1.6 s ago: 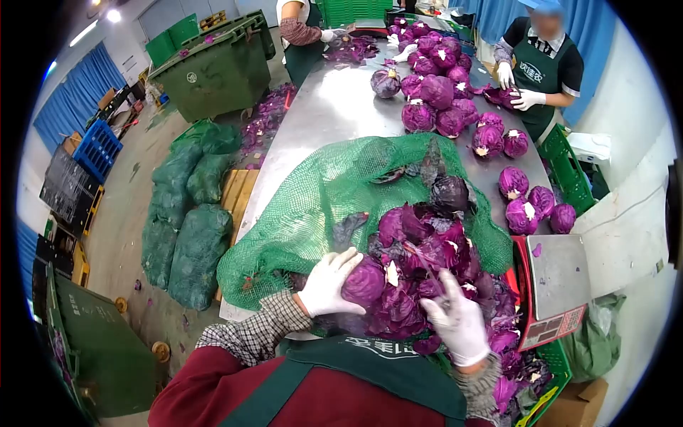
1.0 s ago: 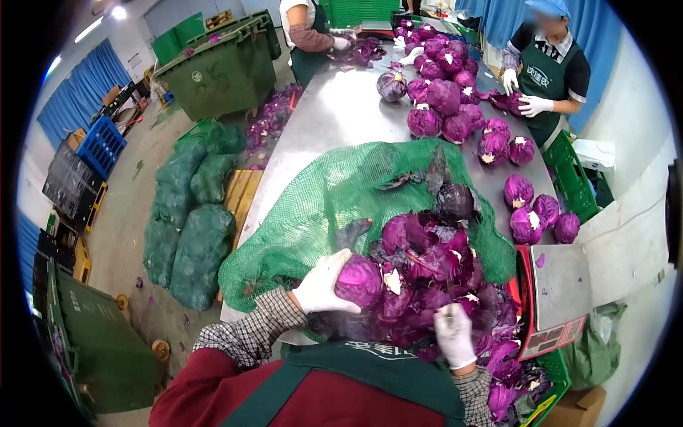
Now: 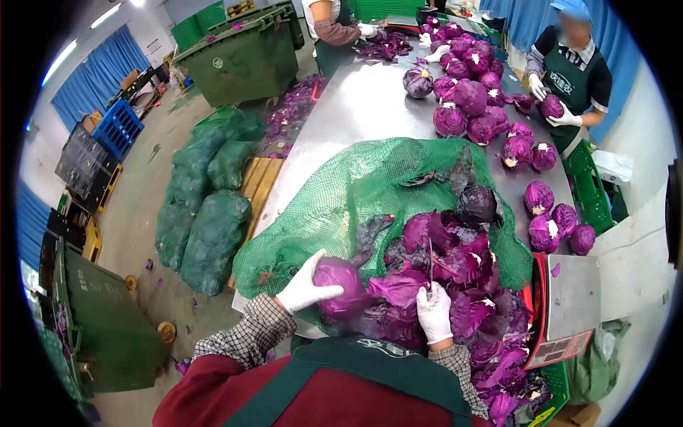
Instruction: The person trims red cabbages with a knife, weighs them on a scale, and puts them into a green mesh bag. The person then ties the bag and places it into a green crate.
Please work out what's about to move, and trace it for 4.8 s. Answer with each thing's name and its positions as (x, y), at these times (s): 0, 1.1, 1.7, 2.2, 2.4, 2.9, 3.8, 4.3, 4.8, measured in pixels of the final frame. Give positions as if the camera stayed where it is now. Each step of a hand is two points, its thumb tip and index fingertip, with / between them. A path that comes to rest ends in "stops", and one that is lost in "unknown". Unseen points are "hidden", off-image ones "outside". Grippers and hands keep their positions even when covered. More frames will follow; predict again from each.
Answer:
red cabbage: (338, 286) (351, 285) (364, 302) (366, 298) (366, 297) (373, 309) (383, 311) (367, 295) (355, 262)
curved knife with wooden handle: (431, 269) (383, 279) (387, 285) (435, 243) (430, 255) (459, 222) (418, 245) (416, 225) (422, 244)
left hand: (340, 291)/(323, 251) (356, 304)/(330, 254) (365, 327)/(346, 265) (365, 327)/(352, 265) (361, 325)/(356, 265) (367, 333)/(378, 287) (374, 336)/(401, 301) (360, 319)/(370, 268) (321, 255)/(353, 240)
right hand: (422, 291)/(424, 292) (367, 298)/(372, 292) (373, 303)/(382, 275) (428, 260)/(428, 263) (424, 268)/(426, 265) (437, 243)/(438, 239) (408, 266)/(407, 264) (411, 244)/(411, 244) (406, 262)/(405, 241)

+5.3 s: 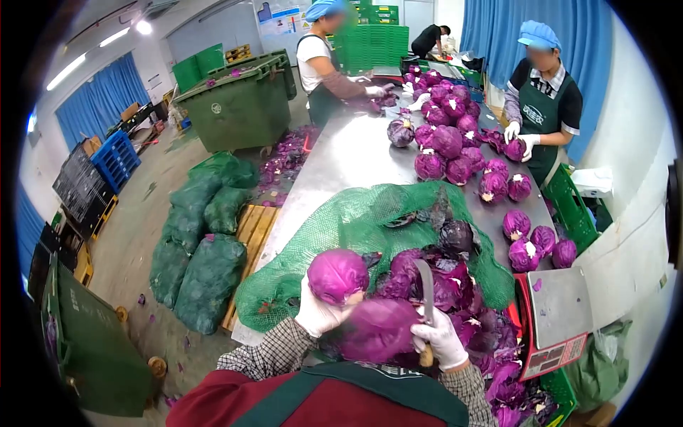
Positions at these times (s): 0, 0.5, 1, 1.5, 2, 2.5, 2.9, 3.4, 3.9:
red cabbage: (337, 278) (361, 292) (366, 303) (364, 317) (373, 308) (375, 306) (355, 314) (365, 278) (534, 293)
curved knife with wooden handle: (428, 304) (410, 299) (406, 288) (396, 293) (387, 310) (388, 309) (402, 302) (420, 326) (487, 394)
left hand: (308, 266)/(349, 267) (336, 280)/(377, 287) (344, 290)/(381, 300) (346, 317)/(353, 330) (382, 322)/(361, 283) (383, 321)/(361, 282) (358, 321)/(344, 289) (352, 272)/(389, 269) (542, 292)/(532, 270)
right hand: (413, 328)/(414, 315) (396, 316)/(401, 295) (393, 311)/(393, 306) (388, 309)/(386, 299) (394, 330)/(396, 319) (396, 321)/(397, 317) (395, 314)/(394, 310) (403, 352)/(398, 342) (461, 406)/(460, 400)

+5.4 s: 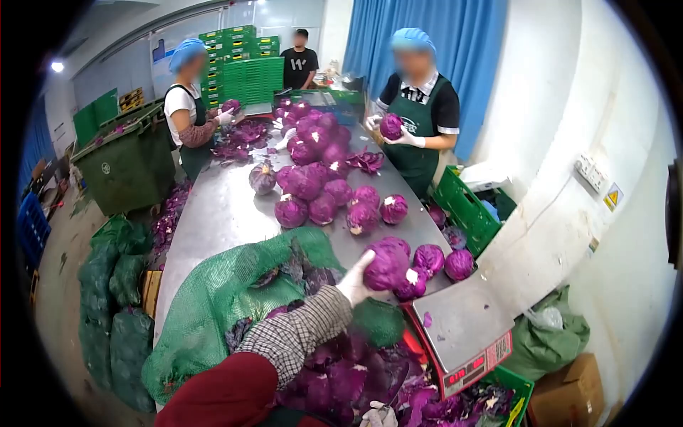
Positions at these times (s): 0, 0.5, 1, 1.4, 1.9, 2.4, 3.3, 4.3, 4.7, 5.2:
red cabbage: (385, 265) (362, 221) (345, 188) stops
red cabbage: hidden hidden hidden hidden (258, 265) (249, 265) (246, 387) (241, 380) (220, 391) (229, 383)
curved knife with wooden handle: hidden hidden hidden (389, 368) (387, 365) (393, 354) (307, 395) (273, 386) (269, 373) (254, 365)

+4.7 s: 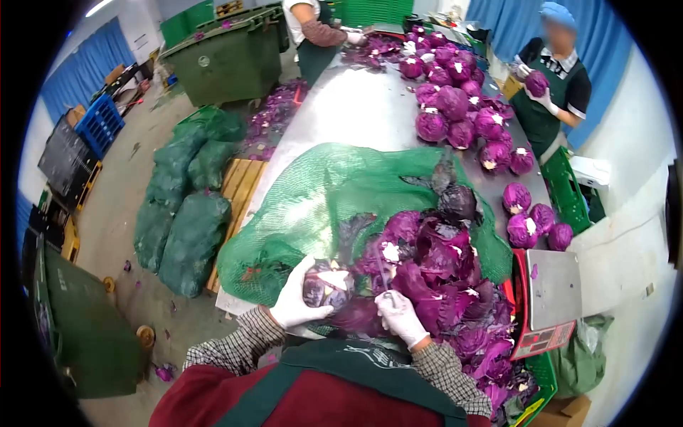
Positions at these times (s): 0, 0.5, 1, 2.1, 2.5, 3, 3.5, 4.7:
red cabbage: (328, 286) (347, 279) (342, 269) (342, 238) (358, 238) (357, 227) (327, 261) (348, 272)
curved knife with wooden handle: (384, 278) (376, 264) (363, 255) (397, 244) (379, 231) (368, 219) (362, 224) (460, 209)
left hand: (333, 312)/(316, 259) (342, 303)/(348, 253) (348, 292)/(332, 242) (350, 245)/(332, 221) (357, 267)/(356, 205) (365, 254)/(351, 199) (327, 269)/(316, 229) (360, 283)/(346, 239)
right hand: (375, 303)/(377, 300) (373, 289)/(375, 268) (366, 275)/(368, 252) (396, 256)/(404, 233) (375, 260)/(379, 239) (373, 237)/(377, 220) (375, 246)/(368, 243) (432, 220)/(444, 207)

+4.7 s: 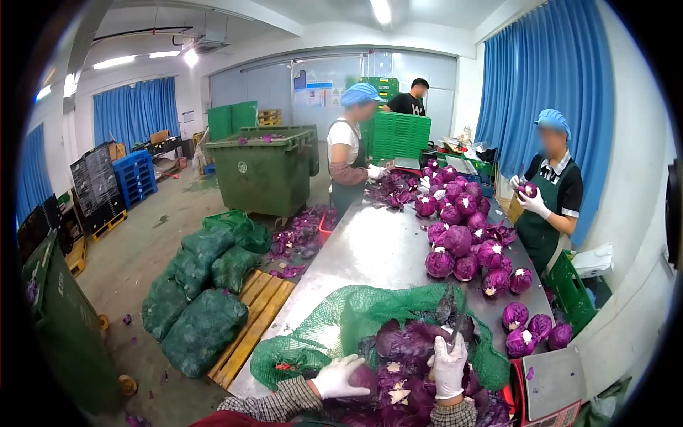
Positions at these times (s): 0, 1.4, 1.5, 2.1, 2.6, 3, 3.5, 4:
red cabbage: (359, 382) (347, 373) (349, 373) (350, 371) (361, 374) (365, 371) (356, 377) (346, 375)
curved knife with wooden handle: (452, 333) (359, 362) (364, 365) (382, 372) (387, 363) (371, 370) (401, 364) (469, 346)
left hand: (368, 391)/(360, 357) (362, 354)/(344, 354) (360, 354)/(343, 353) (337, 351)/(352, 360) (359, 397)/(356, 349) (374, 390)/(350, 348) (357, 397)/(341, 356) (330, 365)/(324, 367)
right hand: (430, 343)/(440, 333) (358, 379)/(362, 363) (367, 382)/(368, 371) (376, 382)/(387, 363) (375, 384)/(382, 369) (371, 382)/(386, 365) (398, 367)/(393, 374) (458, 353)/(471, 341)

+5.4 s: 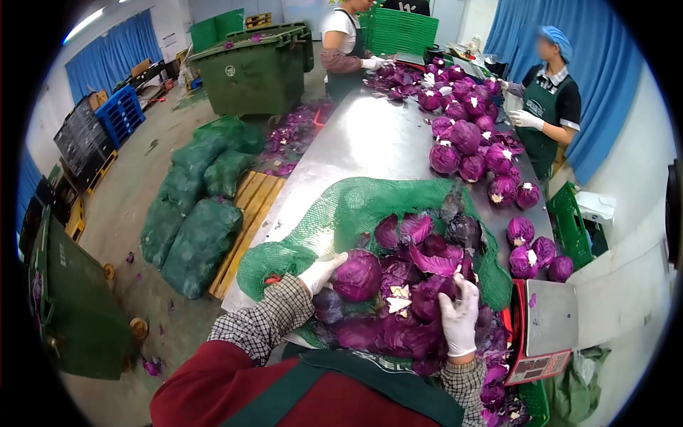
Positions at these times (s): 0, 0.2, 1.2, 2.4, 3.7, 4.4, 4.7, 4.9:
red cabbage: (356, 275) (358, 277) (357, 302) (337, 260) (366, 279) (343, 290) (332, 292) (346, 291)
curved knife with wooden handle: (459, 273) (386, 287) (465, 245) (395, 294) (376, 263) (367, 261) (475, 255) (437, 269)
left hand: (344, 253)/(347, 258) (347, 257)/(347, 258) (352, 321)/(347, 272) (324, 246)/(334, 239) (371, 301)/(360, 251) (345, 290)/(325, 265) (323, 276)/(331, 272) (333, 271)/(350, 269)
right hand: (438, 297)/(449, 283) (370, 296)/(386, 274) (434, 266)/(435, 255) (380, 304)/(376, 296) (377, 284)/(376, 268) (370, 298)/(378, 277) (460, 266)/(453, 265) (417, 276)/(441, 248)

